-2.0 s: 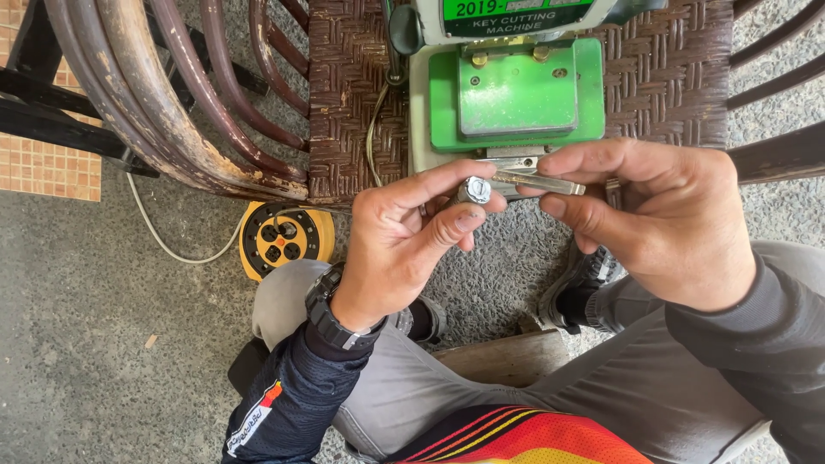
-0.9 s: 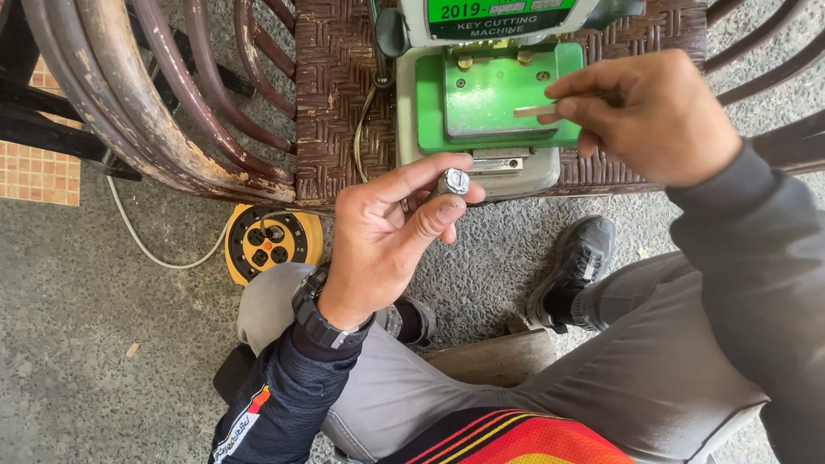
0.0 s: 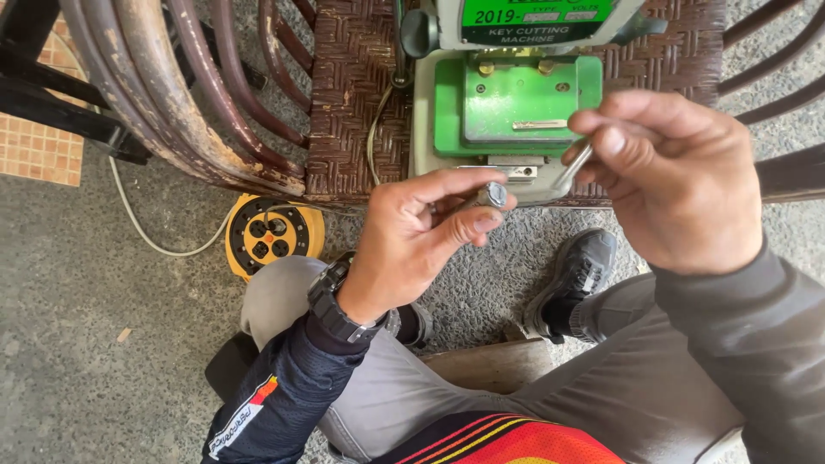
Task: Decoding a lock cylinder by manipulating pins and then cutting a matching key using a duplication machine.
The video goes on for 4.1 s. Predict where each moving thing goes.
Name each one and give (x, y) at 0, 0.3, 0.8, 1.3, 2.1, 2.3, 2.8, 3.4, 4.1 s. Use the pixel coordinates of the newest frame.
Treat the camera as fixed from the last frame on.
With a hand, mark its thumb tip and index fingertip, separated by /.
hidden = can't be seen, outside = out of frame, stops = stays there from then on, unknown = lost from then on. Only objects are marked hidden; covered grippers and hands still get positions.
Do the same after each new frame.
metal lock cylinder: (487, 196) (505, 232) (514, 249) (503, 234) (491, 230) (494, 229) (496, 230) (506, 289) (487, 269)
silver key blade: (574, 166) (539, 214) (535, 242) (534, 218) (532, 187) (531, 190) (535, 191) (540, 283) (634, 141)
left hand: (491, 221)/(498, 174) (505, 248)/(526, 208) (508, 264)/(529, 237) (502, 251)/(522, 233) (490, 221)/(524, 199) (491, 220)/(524, 199) (496, 222)/(527, 201) (522, 297)/(537, 283) (510, 285)/(525, 271)
right hand: (606, 141)/(605, 106) (591, 202)/(608, 172) (579, 242)/(576, 226) (548, 232)/(538, 221) (574, 159)/(550, 155) (557, 176)/(542, 159) (552, 186)/(545, 159) (531, 302)/(532, 283) (633, 169)/(622, 166)

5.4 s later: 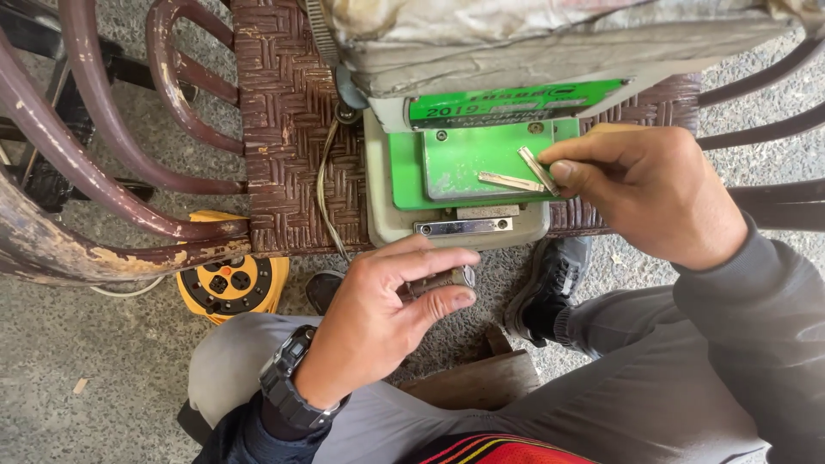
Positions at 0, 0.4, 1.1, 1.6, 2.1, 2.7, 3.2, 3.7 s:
metal lock cylinder: (446, 280) (457, 273) (471, 252) (475, 250) (478, 252) (469, 251) stops
silver key blade: (511, 182) (511, 182) (501, 178) stops
silver key blade: (538, 171) (533, 168) (520, 181) (514, 182) (514, 177) (517, 168) stops
left hand: (474, 297)/(481, 258) (488, 287)/(473, 203) (503, 268)/(485, 178) (510, 268)/(495, 174) (507, 268)/(493, 179) (500, 269)/(482, 180) stops
right hand: (560, 168)/(541, 159) (549, 181)/(536, 163) (541, 217)/(523, 169) (527, 220)/(517, 169) (521, 222)/(515, 166) (532, 189)/(531, 176) (540, 189)/(546, 178) (538, 190)/(547, 180)

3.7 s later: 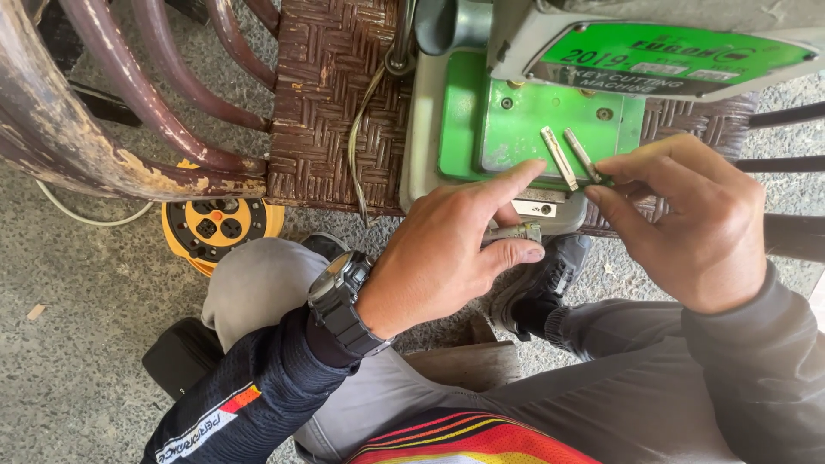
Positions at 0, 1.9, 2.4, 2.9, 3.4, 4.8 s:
metal lock cylinder: (513, 233) hidden hidden hidden outside (682, 346)
brass-tinted key blade: hidden hidden hidden hidden (615, 388) (689, 251)

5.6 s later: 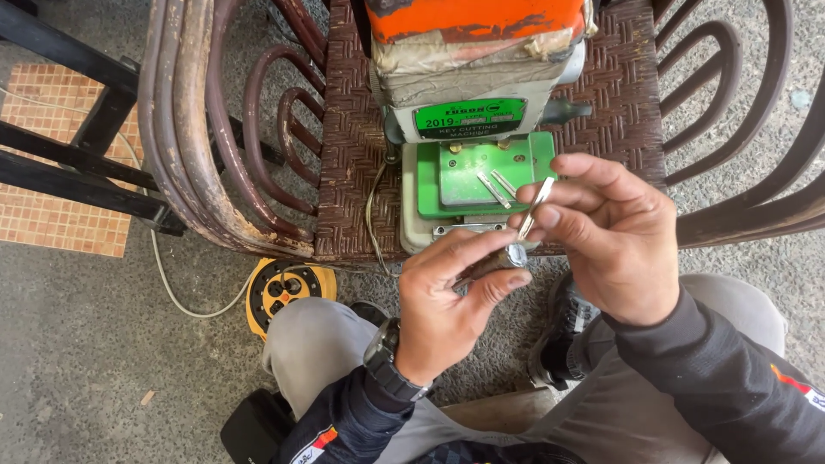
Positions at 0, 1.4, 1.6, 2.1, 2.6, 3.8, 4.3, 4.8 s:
metal lock cylinder: (504, 259) (437, 239) stops
brass-tinted key blade: (535, 209) (531, 190) stops
left hand: (525, 277)/(513, 232) (457, 249)/(445, 218) stops
right hand: (542, 220)/(553, 172) (556, 192)/(553, 195) (556, 199)/(549, 195) (545, 201)/(536, 190) (545, 199)/(536, 190) (536, 212)/(535, 186) stops

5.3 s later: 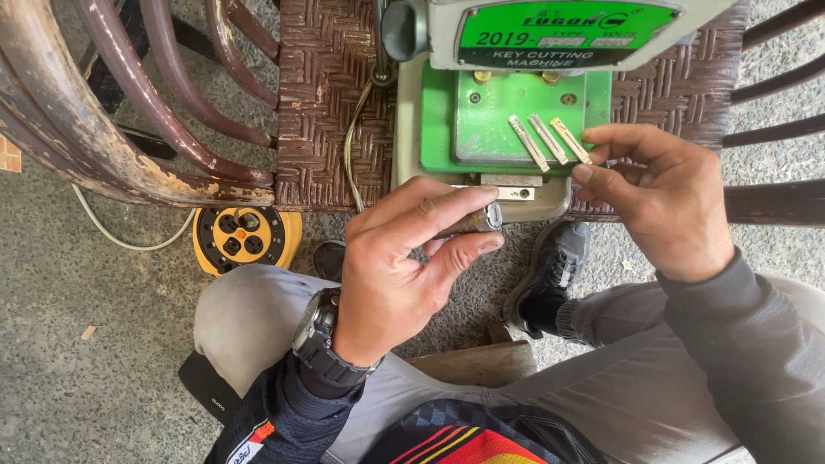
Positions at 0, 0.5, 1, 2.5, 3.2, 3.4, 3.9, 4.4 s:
metal lock cylinder: (474, 220) (493, 231) (506, 233) (513, 261) (532, 229) (538, 236) (542, 234) (526, 235)
brass-tinted key blade: (571, 142) (573, 207) (545, 228) (539, 254) (576, 220) (585, 222) (587, 222) (578, 227)
left hand: (496, 237)/(492, 193) (502, 245)/(501, 214) (506, 240)/(511, 216) (508, 257)/(527, 243) (498, 247)/(503, 217) (508, 259)/(508, 222) (512, 257)/(507, 224) (513, 253)/(506, 223)
right hand: (580, 171)/(584, 140) (615, 197)/(612, 184) (580, 234)/(580, 223) (556, 247)/(555, 281) (587, 202)/(589, 255) (604, 202)/(596, 254) (605, 207)/(591, 239) (574, 235)/(572, 209)

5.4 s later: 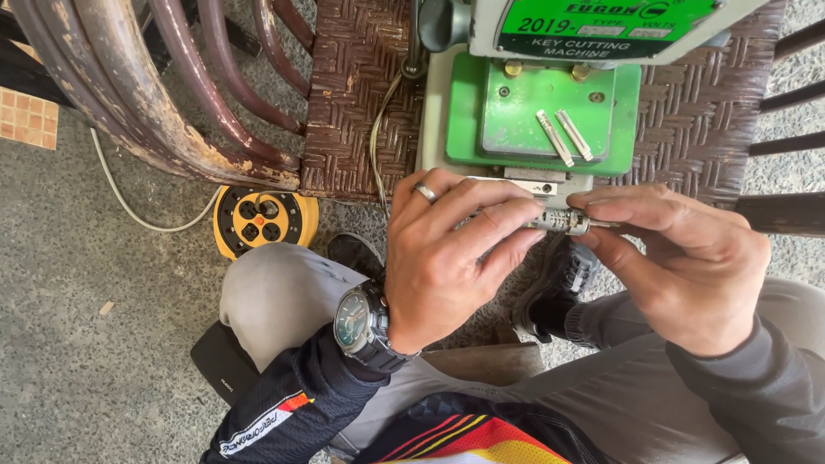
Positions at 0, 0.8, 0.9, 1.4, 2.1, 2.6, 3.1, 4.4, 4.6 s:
left hand: (544, 222)/(537, 207) (546, 219)/(548, 216) (546, 218)/(545, 222) (542, 222)/(534, 223) (542, 217)/(532, 221) (547, 218)/(537, 219) (552, 214)/(542, 222) (550, 222)/(537, 215) (551, 228)/(543, 210)
right hand: (574, 236)/(594, 214) (574, 235)/(591, 217) (574, 235)/(591, 217) (577, 233)/(593, 219) (578, 230)/(594, 216) (572, 234)/(589, 207) (575, 224)/(593, 206) (589, 231)/(599, 202) (595, 225)/(605, 201)

